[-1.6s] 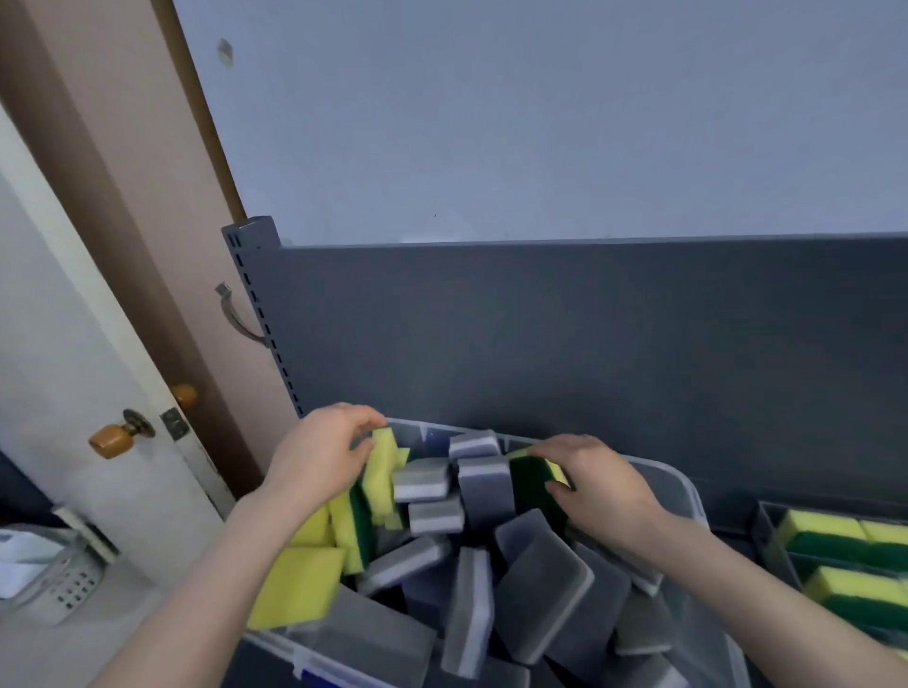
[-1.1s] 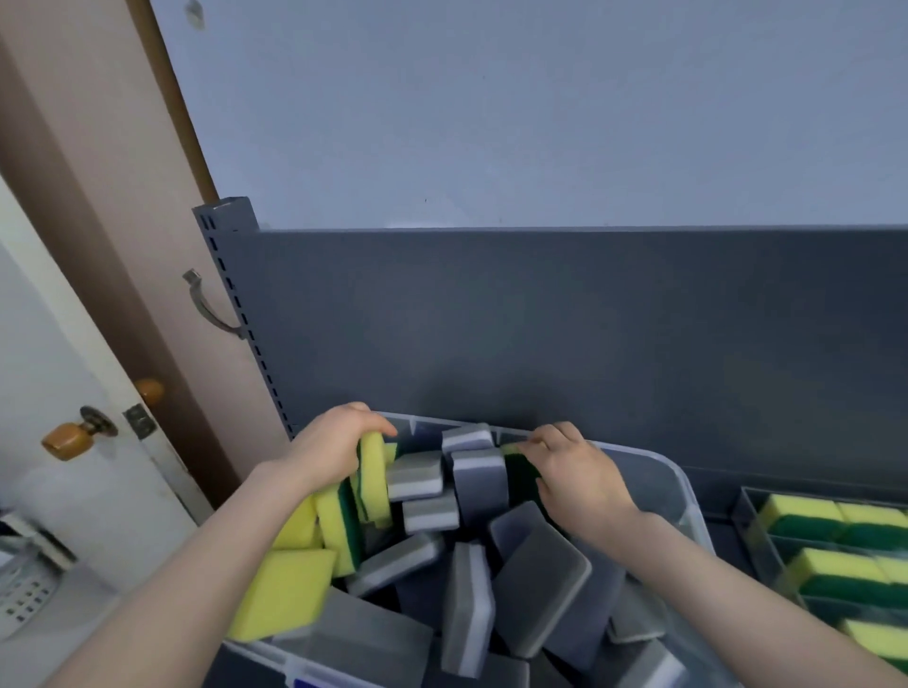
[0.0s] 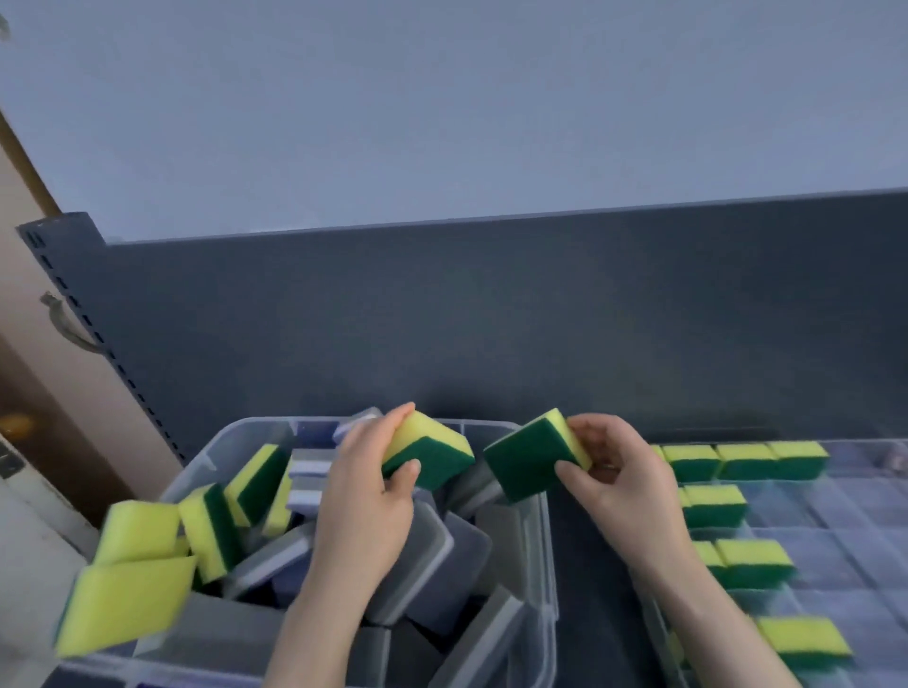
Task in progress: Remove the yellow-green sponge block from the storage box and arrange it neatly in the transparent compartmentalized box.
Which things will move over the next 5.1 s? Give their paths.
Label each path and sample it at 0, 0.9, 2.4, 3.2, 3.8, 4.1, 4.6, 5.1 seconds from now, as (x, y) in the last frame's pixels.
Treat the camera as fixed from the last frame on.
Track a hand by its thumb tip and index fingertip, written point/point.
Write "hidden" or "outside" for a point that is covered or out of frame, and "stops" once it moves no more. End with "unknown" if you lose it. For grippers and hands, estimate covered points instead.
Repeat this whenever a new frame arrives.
yellow-green sponge: (427, 450) (640, 471) (700, 527) (686, 506) stops
yellow-green sponge: (536, 454) (849, 452) (831, 509) stops
left hand: (409, 462)/(414, 400) (747, 469)/(774, 423) (772, 512)/(769, 492) (805, 490)/(783, 443) (537, 556)/(502, 508) (335, 579)/(321, 524) (70, 582)/(114, 537) (65, 607)/(155, 562)
right hand: (558, 469)/(564, 432) (884, 477)/(883, 431) (859, 502)/(813, 488) (850, 476)/(818, 437) (642, 517)/(606, 472) (500, 534)/(467, 508) (263, 570)/(231, 551) (220, 512)/(170, 505)

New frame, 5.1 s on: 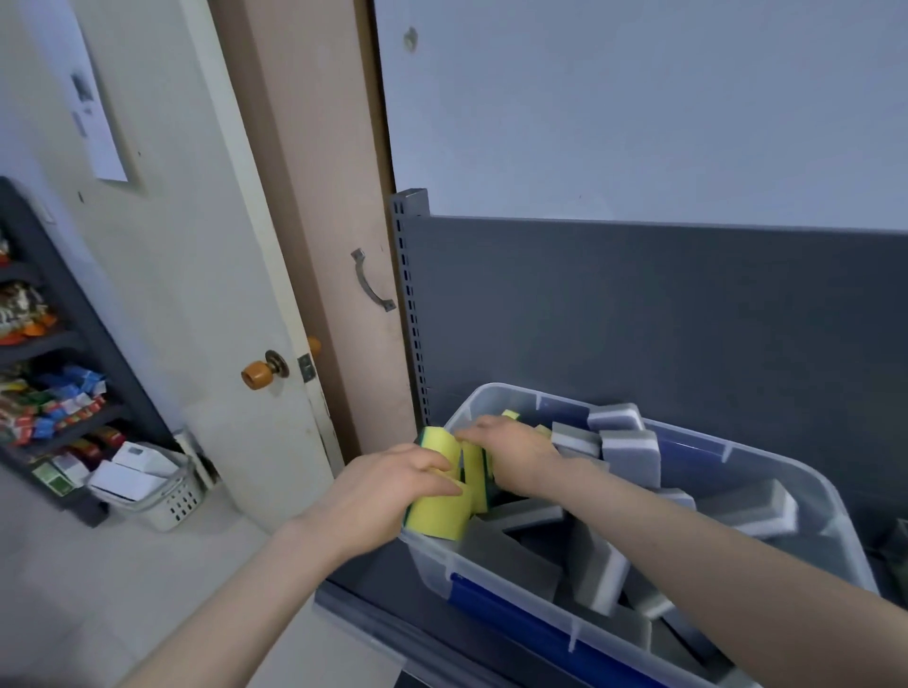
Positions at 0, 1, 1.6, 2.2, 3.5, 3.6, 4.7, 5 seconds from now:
yellow-green sponge: (438, 508) (559, 452) (757, 495) outside outside outside outside outside
yellow-green sponge: (477, 475) (667, 472) outside outside outside outside outside outside
left hand: (402, 492)/(466, 481) (568, 465)/(559, 424) (774, 520)/(774, 459) outside outside outside outside outside
right hand: (497, 457)/(455, 438) (679, 472)/(690, 448) outside outside outside outside outside outside

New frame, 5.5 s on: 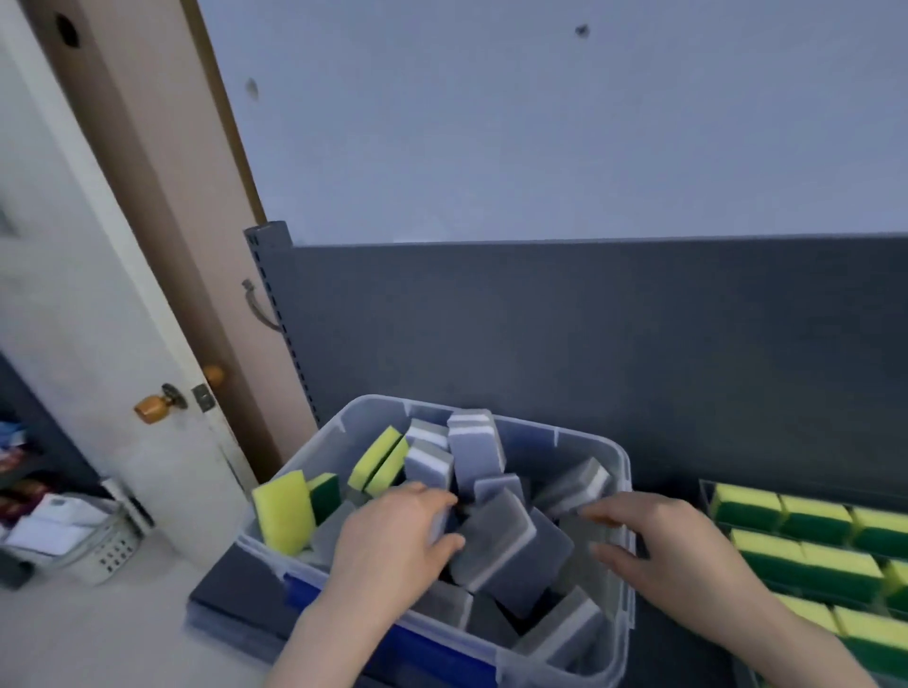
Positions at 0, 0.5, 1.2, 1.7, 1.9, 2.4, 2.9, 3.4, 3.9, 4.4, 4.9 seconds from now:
yellow-green sponge: (284, 512) (293, 510) (367, 492) (413, 490) (420, 498) (476, 482) (654, 518) outside outside outside outside
yellow-green sponge: (324, 495) (324, 495) (324, 495) (316, 532) (319, 534) (365, 438) (535, 471) (799, 560) outside outside outside
left hand: (468, 526)/(464, 481) (297, 495)/(289, 469) (347, 503)/(363, 493) (326, 475)/(328, 470) (311, 491)/(331, 479) (358, 439)/(352, 397) (534, 485)/(525, 431) (806, 579)/(805, 498) outside outside outside
right hand: (586, 547)/(569, 514) (420, 547)/(406, 521) (386, 452)/(378, 459) (422, 477)/(431, 446) (431, 486)/(439, 456) (489, 480)/(500, 440) (657, 519)/(672, 464) outside outside outside outside

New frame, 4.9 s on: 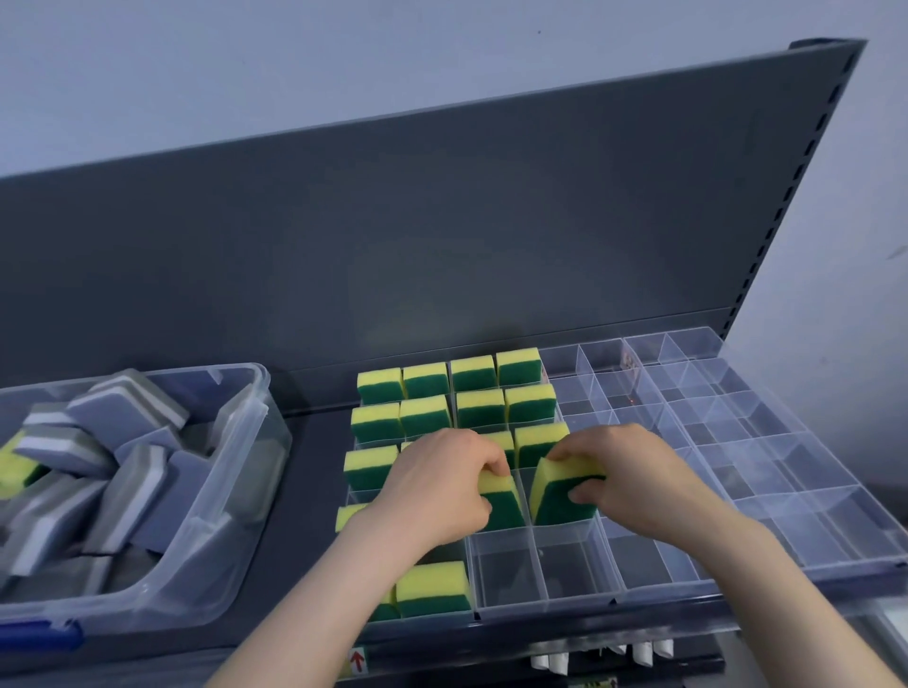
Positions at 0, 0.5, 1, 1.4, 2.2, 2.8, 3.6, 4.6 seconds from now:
yellow-green sponge: (10, 454) (10, 454) (10, 454) (10, 454) (9, 450) (30, 468) outside (30, 424)
yellow-green sponge: (18, 474) (18, 474) (18, 474) (18, 474) (18, 474) (18, 474) (18, 474) outside
left hand: (490, 497)/(513, 464) (513, 511)/(518, 469) (504, 491)/(504, 428) (290, 488)/(294, 446) (2, 452)/outside outside outside (7, 453)/(6, 442)
right hand: (569, 482)/(543, 444) (555, 503)/(535, 479) (544, 473)/(530, 435) (362, 463)/(344, 435) (28, 494)/(8, 481) (11, 474)/outside outside (27, 437)/(34, 399)

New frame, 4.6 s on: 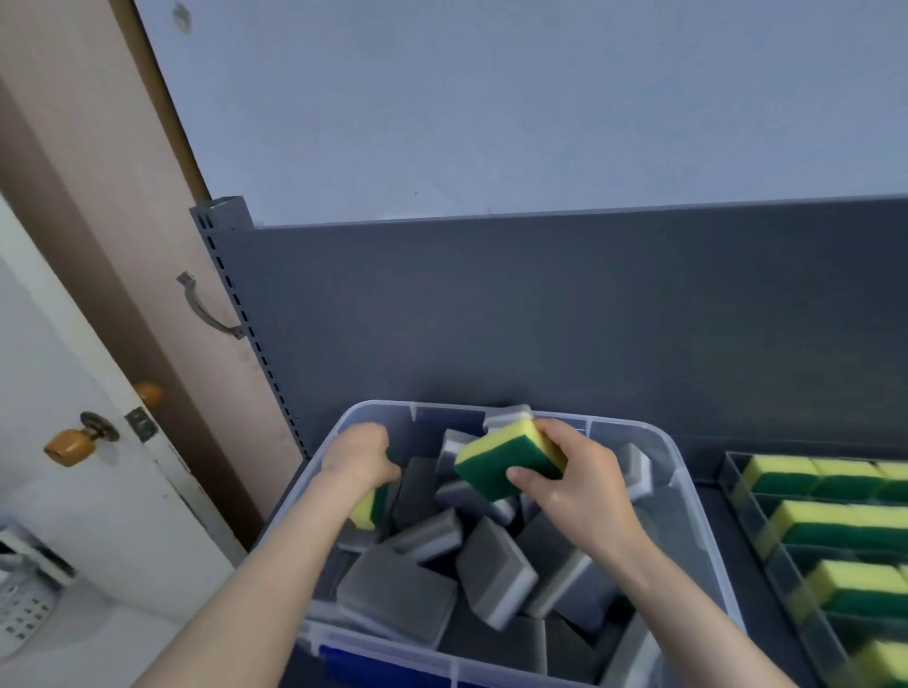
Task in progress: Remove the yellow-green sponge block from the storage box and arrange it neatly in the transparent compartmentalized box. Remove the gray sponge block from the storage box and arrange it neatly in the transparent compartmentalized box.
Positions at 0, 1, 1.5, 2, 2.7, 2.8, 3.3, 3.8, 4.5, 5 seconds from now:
yellow-green sponge: (508, 457) (850, 541) outside outside outside outside outside outside stops
yellow-green sponge: (372, 499) (658, 499) outside outside outside outside outside outside stops
left hand: (392, 468)/(383, 455) (657, 518)/(668, 459) outside outside outside outside outside outside (595, 610)/(591, 555) (542, 590)/(520, 507)
right hand: (511, 470)/(518, 431) (842, 561)/(874, 510) outside outside outside outside outside outside (721, 649)/(689, 606) (559, 532)/(567, 506)

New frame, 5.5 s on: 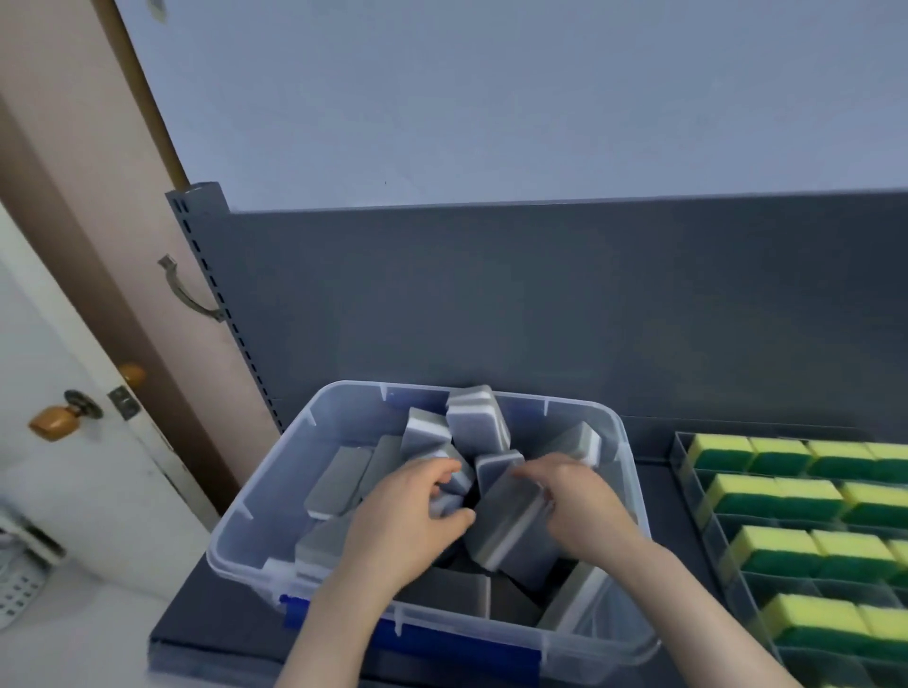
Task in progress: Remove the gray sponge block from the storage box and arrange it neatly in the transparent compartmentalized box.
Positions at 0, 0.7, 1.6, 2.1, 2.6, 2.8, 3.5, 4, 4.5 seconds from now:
gray sponge: (477, 427) (445, 425) (427, 460) (596, 482) outside outside outside outside outside
gray sponge: (475, 397) (492, 422) (533, 488) (730, 518) outside outside outside outside outside
left hand: (471, 510)/(465, 460) (465, 440)/(439, 411) (435, 448)/(409, 419) (641, 485)/(609, 444) outside outside outside outside outside
right hand: (557, 499)/(506, 464) (517, 430)/(507, 403) (547, 481)/(552, 436) (797, 540)/(823, 488) outside outside outside outside outside

